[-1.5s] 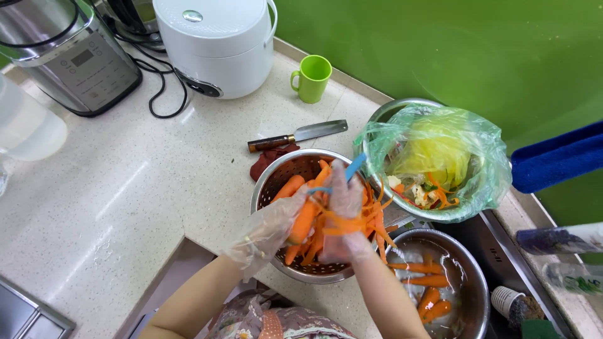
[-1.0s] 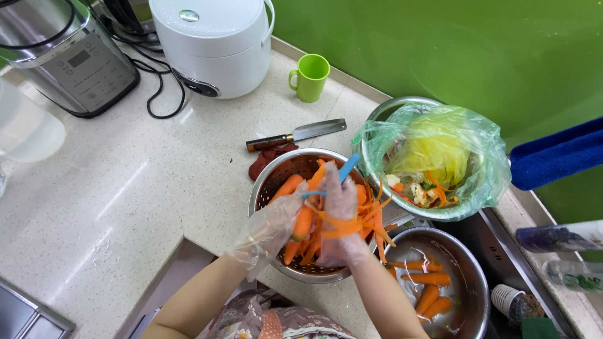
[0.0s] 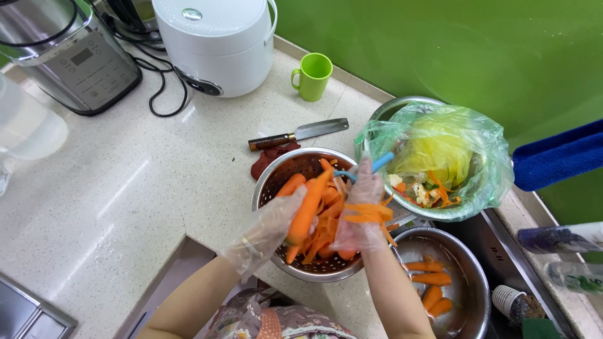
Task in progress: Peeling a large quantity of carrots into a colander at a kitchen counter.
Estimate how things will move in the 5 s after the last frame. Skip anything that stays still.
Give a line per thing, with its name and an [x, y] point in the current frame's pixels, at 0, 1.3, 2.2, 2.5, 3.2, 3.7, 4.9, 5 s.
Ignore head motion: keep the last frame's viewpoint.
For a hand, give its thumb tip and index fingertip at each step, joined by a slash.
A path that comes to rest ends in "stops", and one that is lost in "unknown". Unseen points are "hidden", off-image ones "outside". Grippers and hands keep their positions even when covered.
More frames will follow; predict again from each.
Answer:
blue vegetable peeler: [366, 169] [342, 182] [343, 181] [370, 161] [359, 183] [360, 174] [354, 175] [361, 173]
thick tapered carrot: [309, 207] [310, 198] [306, 193] [308, 212] [318, 208] [312, 220] [313, 208] [319, 216]
left hand: [304, 180]/[318, 193] [303, 181]/[320, 197] [298, 176]/[314, 186] [307, 182]/[321, 203] [326, 236]/[319, 178] [328, 230]/[314, 195] [336, 224]/[318, 188] [336, 228]/[324, 186]
right hand: [366, 157]/[348, 170] [339, 167]/[326, 188] [340, 161]/[330, 183] [374, 147]/[357, 165] [355, 171]/[345, 174] [357, 163]/[352, 171] [361, 162]/[344, 181] [363, 159]/[348, 174]

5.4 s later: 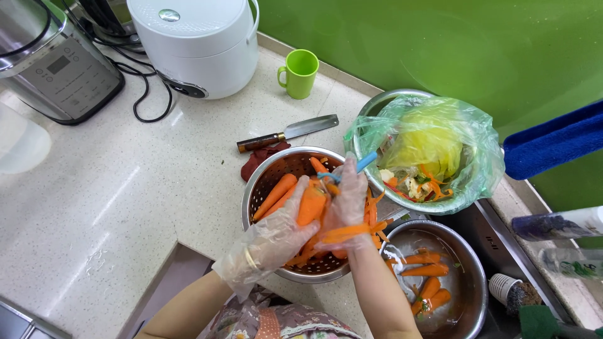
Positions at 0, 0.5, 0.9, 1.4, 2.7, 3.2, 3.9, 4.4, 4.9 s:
blue vegetable peeler: [350, 171] [351, 179] [353, 172] [358, 168] [404, 177] [367, 194] [334, 201] [351, 200] [365, 168]
pointed carrot: [275, 195] [275, 195] [275, 195] [275, 195] [275, 195] [292, 183] [305, 194] [311, 203] [309, 222]
left hand: [315, 222]/[299, 174] [315, 219]/[305, 172] [324, 230]/[313, 189] [314, 228]/[302, 176] [368, 236]/[382, 216] [305, 193]/[297, 166] [323, 205]/[305, 177] [319, 188]/[321, 181] [297, 191]/[316, 195]
right hand: [351, 157]/[334, 177] [355, 161]/[339, 178] [355, 159]/[338, 177] [359, 158]/[345, 169] [407, 165]/[397, 179] [372, 177]/[358, 191] [348, 181]/[339, 196] [351, 184]/[332, 207] [366, 158]/[350, 177]

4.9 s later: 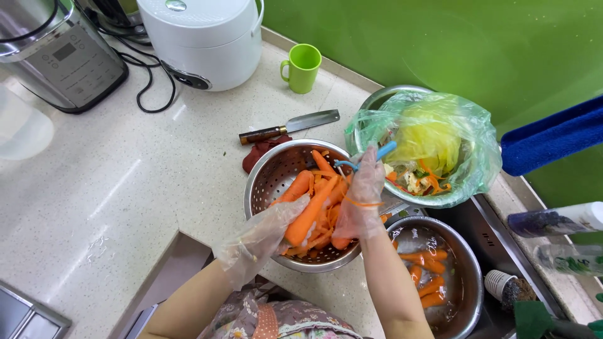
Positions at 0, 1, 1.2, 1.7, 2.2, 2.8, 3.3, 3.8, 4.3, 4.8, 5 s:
blue vegetable peeler: [367, 160] [363, 162] [321, 187] [331, 173] [346, 163] [316, 183] [327, 179] [333, 178] [346, 173] [363, 160] [369, 159]
pointed carrot: [312, 211] [308, 204] [305, 182] [293, 183] [301, 207] [294, 183] [299, 183] [299, 182] [298, 188] [310, 205] [311, 216]
left hand: [301, 181]/[319, 186] [302, 184]/[325, 186] [296, 175]/[305, 192] [283, 169]/[303, 180] [295, 183]/[312, 190] [286, 179]/[293, 177] [299, 176]/[308, 185] [290, 169]/[309, 179] [307, 170]/[316, 184] [304, 183]/[317, 196] [310, 212]/[310, 181]
right hand: [369, 150]/[353, 169] [360, 144]/[347, 163] [322, 168]/[309, 191] [328, 159]/[317, 186] [349, 149]/[337, 164] [316, 164]/[307, 185] [333, 161]/[319, 186] [336, 160]/[321, 183] [344, 157]/[330, 174] [363, 146]/[354, 158] [365, 149]/[358, 159]

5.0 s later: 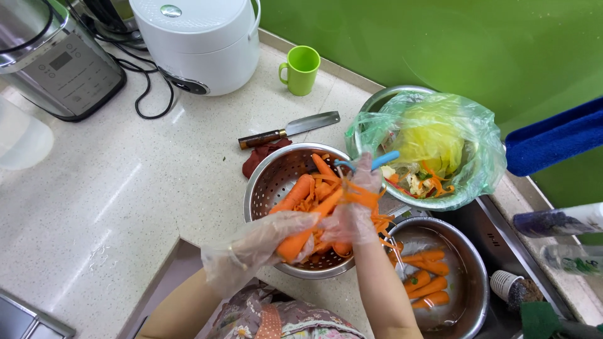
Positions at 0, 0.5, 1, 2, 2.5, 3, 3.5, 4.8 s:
blue vegetable peeler: [368, 165] [347, 183] [341, 188] [345, 186] [351, 180] [362, 184] [352, 184] [358, 170]
pointed carrot: [309, 226] [311, 213] [305, 202] [309, 214] [314, 237] [315, 215] [316, 213] [323, 202]
left hand: [308, 222]/[308, 189] [307, 188]/[316, 187] [325, 205]/[324, 181] [320, 225]/[319, 184] [341, 230]/[328, 202] [329, 225]/[345, 192] [321, 223]/[325, 189] [313, 222]/[311, 190]
right hand: [365, 155]/[357, 165] [341, 172]/[337, 183] [346, 176]/[329, 186] [345, 172]/[330, 190] [349, 169]/[338, 182] [359, 168]/[344, 184] [347, 172]/[334, 184] [356, 159]/[343, 171]

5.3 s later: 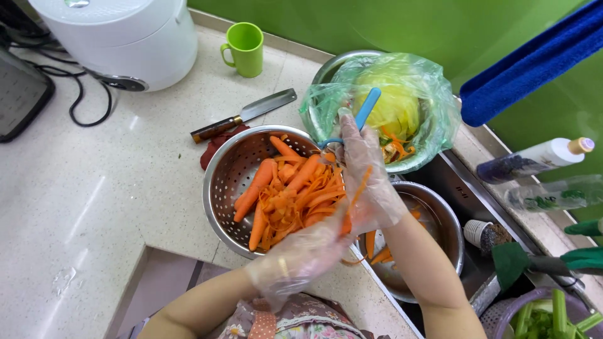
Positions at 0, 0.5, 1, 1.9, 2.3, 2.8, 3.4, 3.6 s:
blue vegetable peeler: [352, 127] [339, 153] [339, 169] [298, 147] [303, 143] [274, 178] [273, 176] [302, 146]
long blunt carrot: [254, 187] [252, 201] [253, 137] [255, 187] [263, 206] [258, 179] [254, 177] [263, 201]
left hand: [351, 241]/[357, 203] [257, 182]/[278, 172] [269, 155]/[272, 145] [251, 179]/[263, 170] [252, 180]/[261, 180] [233, 175]/[250, 178] [238, 169]/[261, 190] [254, 178]/[265, 177]
right hand: [347, 115]/[343, 127] [345, 137]/[330, 158] [339, 158]/[319, 165] [296, 140]/[279, 161] [301, 132]/[290, 154] [277, 155]/[265, 183] [264, 162]/[254, 187] [301, 136]/[288, 153]

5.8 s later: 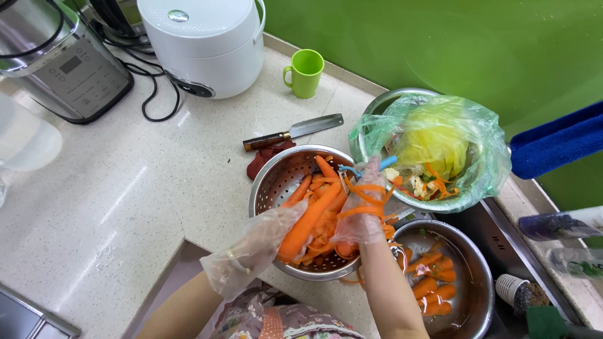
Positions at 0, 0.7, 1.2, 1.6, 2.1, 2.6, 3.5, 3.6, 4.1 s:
blue vegetable peeler: [369, 169] [327, 195] [327, 196] [371, 163] [379, 167] [357, 180] [362, 175] [347, 184] [352, 181]
long blunt carrot: [309, 221] [308, 186] [310, 189] [307, 205] [308, 212] [315, 211] [318, 211] [312, 205] [305, 220]
left hand: [308, 190]/[317, 178] [301, 182]/[306, 187] [291, 186]/[313, 198] [311, 203]/[335, 191] [316, 203]/[319, 206] [329, 217]/[324, 180] [337, 227]/[323, 183] [327, 225]/[312, 176] [327, 217]/[310, 170]
right hand: [367, 151]/[355, 157] [330, 174]/[313, 194] [325, 173]/[310, 199] [373, 147]/[360, 166] [360, 167]/[373, 153] [367, 171]/[342, 180] [365, 161]/[348, 177] [352, 164]/[333, 185] [353, 162]/[336, 185]

